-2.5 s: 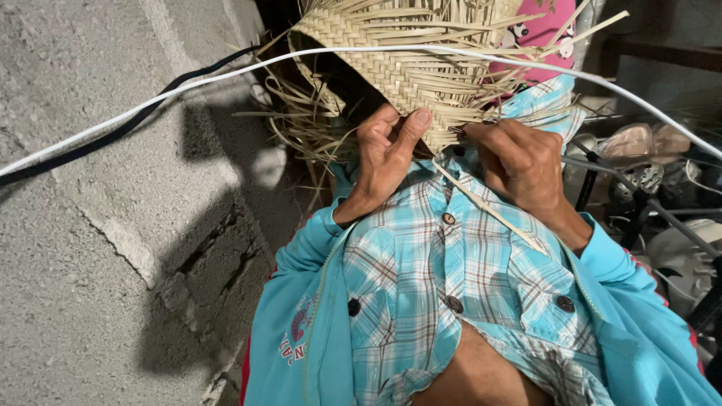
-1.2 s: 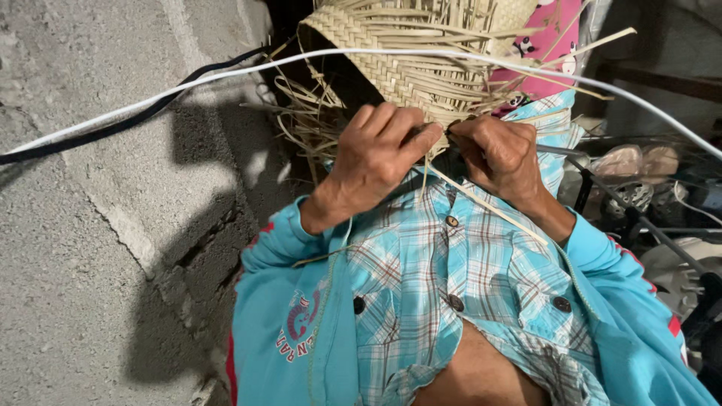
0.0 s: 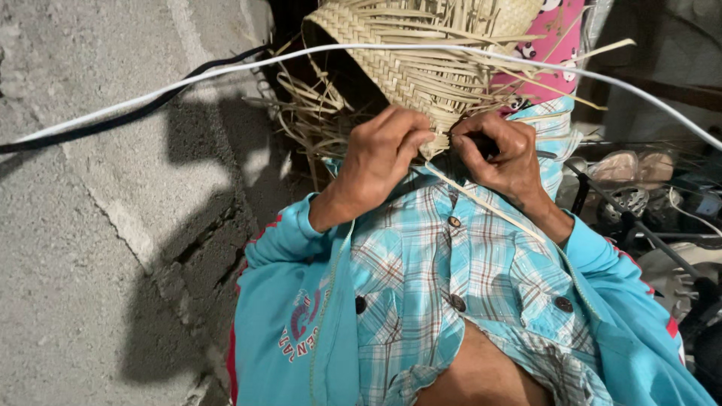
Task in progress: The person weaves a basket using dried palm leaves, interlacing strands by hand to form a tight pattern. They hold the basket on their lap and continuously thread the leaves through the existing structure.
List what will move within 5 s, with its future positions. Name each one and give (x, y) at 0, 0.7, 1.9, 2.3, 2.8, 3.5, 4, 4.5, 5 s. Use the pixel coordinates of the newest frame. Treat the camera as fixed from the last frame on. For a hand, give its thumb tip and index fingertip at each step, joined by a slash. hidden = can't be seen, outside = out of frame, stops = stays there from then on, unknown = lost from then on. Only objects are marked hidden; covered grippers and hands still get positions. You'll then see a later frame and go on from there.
woven palm leaf basket: (417, 62) (420, 64) (425, 68) (426, 67) (427, 64) (480, 65) (461, 67) (456, 71) (451, 69)
thin metal weaving tool: (539, 153) (536, 154) (566, 174) (619, 199) (651, 220) (641, 216) (629, 211) (621, 169) (616, 199)
left hand: (427, 136)/(422, 124) (430, 137)/(424, 131) (429, 123)/(414, 119) (424, 180)/(411, 150) (444, 141)/(448, 129) (441, 142)/(450, 121) (431, 136)/(432, 122) (452, 156)/(445, 122) (454, 140)/(440, 113)
right hand: (458, 141)/(461, 135) (458, 140)/(464, 140) (488, 159)/(466, 129) (535, 159)/(519, 131) (603, 168)/(585, 144) (718, 134)/(715, 125) (518, 159)/(495, 140) (499, 155)/(466, 138) (489, 197)/(472, 174)

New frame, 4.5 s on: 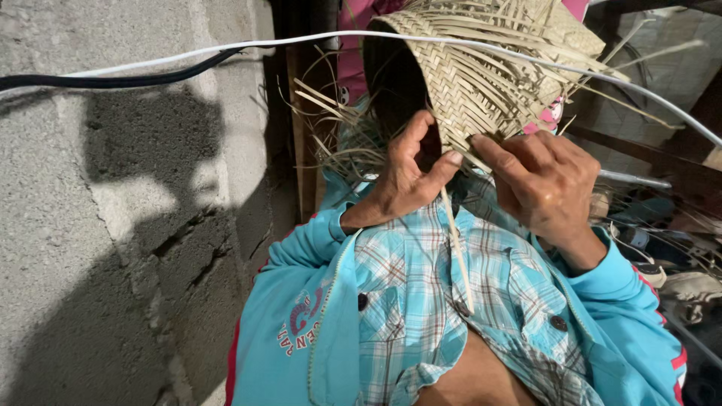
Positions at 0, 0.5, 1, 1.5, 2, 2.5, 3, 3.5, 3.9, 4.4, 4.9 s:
woven palm leaf basket: (472, 77) (466, 75) (467, 77) (469, 73) (463, 76) (452, 70) (455, 72) (452, 74) (456, 75) (450, 73) (447, 71)
thin metal weaving tool: (609, 176) (607, 200) (585, 200) (574, 203) (562, 221) (561, 205) (559, 191) (558, 176) stops
left hand: (458, 155)/(455, 124) (462, 140)/(450, 115) (436, 127)/(441, 141) (441, 122)/(440, 139) (446, 120)/(453, 133) (455, 142)/(458, 131) (436, 125)/(438, 115) (406, 160)/(422, 151) (336, 99)/(353, 101) (418, 102)/(419, 103) (435, 129)/(432, 135)
right hand: (498, 160)/(475, 138) (490, 197)/(480, 171) (499, 164)/(476, 132) (486, 163)/(469, 127) (487, 149)/(474, 123) (484, 138)/(480, 128) (470, 144)/(472, 131) (469, 160)/(470, 137) (476, 146)/(477, 137) (465, 156)/(468, 136) (477, 155)/(473, 135)

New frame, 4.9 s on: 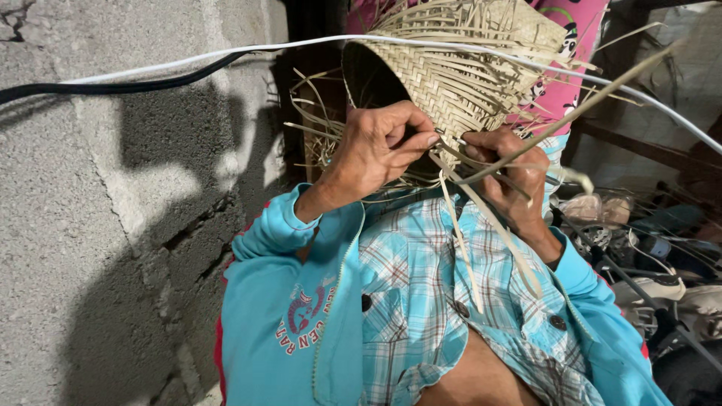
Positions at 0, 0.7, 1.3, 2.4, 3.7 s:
thin metal weaving tool: (553, 180) hidden hidden (591, 232) hidden
left hand: (435, 134)/(432, 139) (439, 134)/(433, 127) (427, 142)/(410, 130) (433, 122)/(434, 112) (438, 118)/(438, 122)
right hand: (477, 161)/(474, 140) (471, 144)/(472, 138) (476, 155)/(465, 129) (526, 192)/(512, 153) (579, 202)/(591, 169)

